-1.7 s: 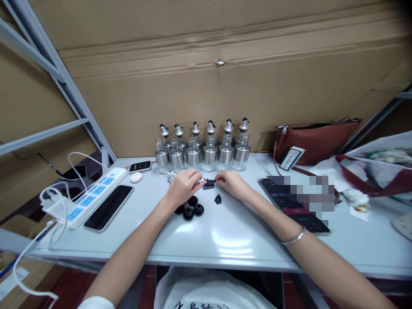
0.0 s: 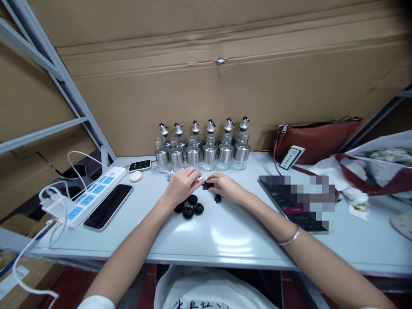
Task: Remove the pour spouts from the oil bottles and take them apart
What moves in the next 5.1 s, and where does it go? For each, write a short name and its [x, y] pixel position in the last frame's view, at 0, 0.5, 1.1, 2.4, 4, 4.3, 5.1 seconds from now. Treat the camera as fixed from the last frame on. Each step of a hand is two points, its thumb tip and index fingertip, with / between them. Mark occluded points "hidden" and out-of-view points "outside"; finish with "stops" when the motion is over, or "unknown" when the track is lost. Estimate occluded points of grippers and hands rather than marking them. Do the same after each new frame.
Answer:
glass oil bottle with steel sleeve: [243, 140] [243, 140] [243, 140] [243, 140] hidden [242, 139] [239, 163]
silver pour spout: [245, 124] [245, 124] [245, 124] [245, 124] [245, 124] [243, 124] [244, 146]
round black spout stopper: hidden hidden hidden [208, 184] [197, 202] stops
left hand: [204, 180]/[199, 180] [200, 172]/[200, 173] [201, 174]/[200, 180] [153, 156]/[150, 169] [175, 173]/[174, 171] [173, 172]/[174, 175] [191, 168]/[193, 164]
right hand: [209, 189]/[204, 183] [202, 182]/[196, 177] [202, 179]/[210, 180] [211, 193]/[211, 195] [236, 131]/[243, 125] [239, 128]/[243, 127] [241, 155]/[243, 137]

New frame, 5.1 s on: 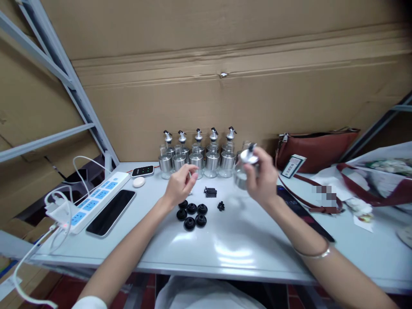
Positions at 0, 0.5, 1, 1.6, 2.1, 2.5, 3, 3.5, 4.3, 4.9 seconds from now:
glass oil bottle with steel sleeve: [245, 172] [221, 195] [227, 194] [221, 189] [244, 173] [244, 166] [241, 161] stops
silver pour spout: [249, 155] [206, 191] [205, 191] [203, 185] [198, 186] [196, 184] [198, 188] [196, 185] [198, 190] [198, 197]
left hand: [195, 175]/[197, 171] [208, 196]/[199, 200] [204, 191]/[199, 197] [201, 188]/[197, 192] [197, 188]/[193, 193] [196, 185]/[192, 192] [198, 188]/[192, 196] [197, 187]/[191, 194] [203, 195]/[196, 197] [202, 206]/[194, 207]
right hand: [245, 164]/[247, 147] [210, 199]/[201, 188] [205, 198]/[202, 188] [206, 189]/[205, 178] [246, 157]/[248, 149] [241, 157]/[244, 137] [239, 148]/[240, 136] [229, 155]/[226, 143] [203, 189]/[200, 187] [205, 191]/[193, 185]

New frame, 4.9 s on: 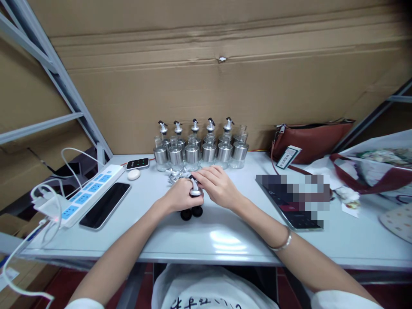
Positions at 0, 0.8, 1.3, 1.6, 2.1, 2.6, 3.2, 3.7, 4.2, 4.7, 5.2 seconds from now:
silver pour spout: [194, 188] [192, 189] [190, 183] [192, 184] [192, 183] [197, 176] [192, 177] [196, 182] [198, 184] [194, 183] [200, 181]
small black spout lever: [192, 178] [205, 168] [211, 176] [210, 179] hidden hidden hidden hidden hidden [208, 181] [208, 181]
tiny black spout cap: hidden hidden hidden hidden hidden hidden [190, 173] [197, 172] [204, 171] [211, 169] [206, 178]
left hand: [198, 197]/[190, 198] [194, 199]/[190, 197] [198, 183]/[192, 178] [201, 186]/[194, 179] [199, 187]/[190, 177] [194, 178]/[194, 171] [193, 175]/[190, 175] [200, 185]/[198, 183] [201, 186]/[198, 186] [198, 184]/[196, 181] [200, 185]/[206, 179]
right hand: [201, 183]/[189, 176] [211, 167]/[206, 170] [215, 175]/[213, 179] [211, 176]/[209, 180] [195, 178]/[191, 188] [202, 172]/[199, 175] [199, 179]/[196, 176] [199, 181]/[199, 186] [200, 180]/[206, 191] [208, 171]/[203, 169] [203, 178]/[198, 176]

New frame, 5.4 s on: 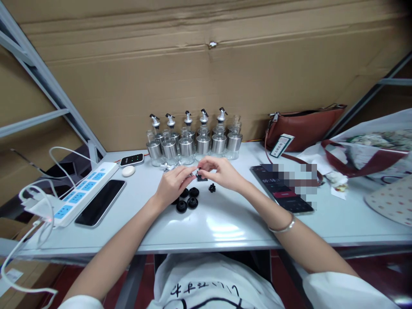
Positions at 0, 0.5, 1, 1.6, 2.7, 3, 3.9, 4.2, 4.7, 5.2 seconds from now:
silver pour spout: [193, 174] [189, 176] [190, 176] [190, 176] [193, 173] [192, 173] [182, 176] [162, 164] [169, 167] [172, 170]
round black spout stopper: hidden hidden hidden hidden hidden [197, 174] [188, 176] [211, 151] [193, 174] [184, 196]
tiny black spout cap: [198, 170] [213, 179] [208, 186] [208, 189] [208, 189] [208, 189] [208, 189] [208, 189] hidden hidden
left hand: [193, 177]/[196, 171] [193, 177]/[192, 174] [193, 177]/[193, 174] [193, 177]/[192, 174] [195, 179]/[192, 174] [193, 177]/[186, 183] [185, 166]/[173, 181] [164, 155]/[160, 168] [170, 166]/[172, 165] [174, 168]/[173, 165]
right hand: [198, 173]/[198, 171] [217, 180]/[215, 182] [206, 185]/[213, 190] [205, 183]/[211, 189] [193, 165]/[201, 172] [194, 167]/[200, 171] [193, 182]/[189, 184] [213, 158]/[210, 157] [196, 175]/[190, 173] [183, 202]/[178, 199]

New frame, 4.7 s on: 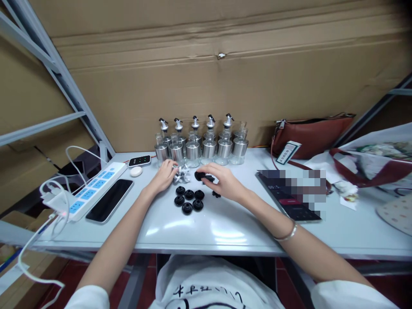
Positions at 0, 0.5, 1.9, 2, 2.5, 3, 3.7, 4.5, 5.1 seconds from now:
glass oil bottle with steel sleeve: [227, 136] [227, 136] [227, 119] [232, 103] [229, 165] [222, 178] [223, 178] [233, 161] [226, 158]
silver pour spout: [228, 121] [228, 121] [231, 93] [244, 69] [222, 143] [196, 173] [195, 173] [182, 170] [185, 169]
round black spout stopper: [200, 176] [190, 197] stops
small black spout lever: hidden hidden hidden hidden hidden [192, 170] [190, 172] [179, 171] [183, 169]
left hand: [177, 168]/[178, 167] [180, 170]/[180, 167] [181, 165]/[181, 160] [182, 166]/[182, 160] [184, 167]/[184, 160] [192, 177]/[193, 170] [194, 174]/[188, 178] [185, 170]/[181, 174] [186, 171]/[184, 171]
right hand: [203, 178]/[197, 176] [190, 203]/[184, 200] [225, 102]/[233, 99] [232, 80]/[239, 78] [218, 151]/[226, 147] [195, 179]/[197, 169] [191, 181]/[197, 170] [227, 151]/[237, 144] [224, 155]/[223, 148]

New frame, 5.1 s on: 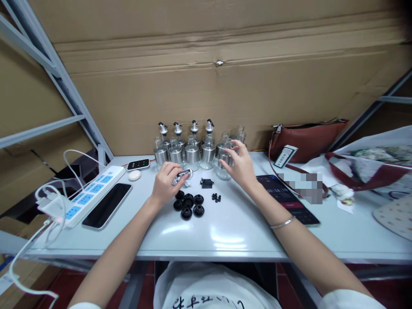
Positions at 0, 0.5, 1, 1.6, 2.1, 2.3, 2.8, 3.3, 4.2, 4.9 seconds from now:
glass oil bottle with steel sleeve: [225, 161] [223, 157] [222, 154] stops
silver pour spout: [185, 173] [183, 177] [184, 176] [190, 182] [193, 184] [195, 188] [189, 180] [187, 181] [191, 178] [192, 180]
small black spout lever: [182, 173] [183, 175] [188, 172] [194, 175] [208, 169] [214, 167] [208, 172] [205, 178] hidden hidden
left hand: [185, 174]/[184, 174] [185, 176]/[185, 176] [187, 176]/[186, 177] [202, 191]/[190, 186] [200, 188]/[193, 190] [199, 193]/[193, 193] [192, 181]/[191, 179] [185, 182]/[190, 178] [193, 181]/[194, 179] [195, 181]/[196, 179]
right hand: [223, 158]/[222, 152] [224, 162]/[220, 150] [214, 163]/[212, 154] [195, 184]/[191, 172] [196, 179]/[192, 178] [218, 160]/[210, 169] [212, 170]/[210, 175] [213, 176]/[206, 178] [197, 178]/[193, 179] [201, 172]/[203, 184]

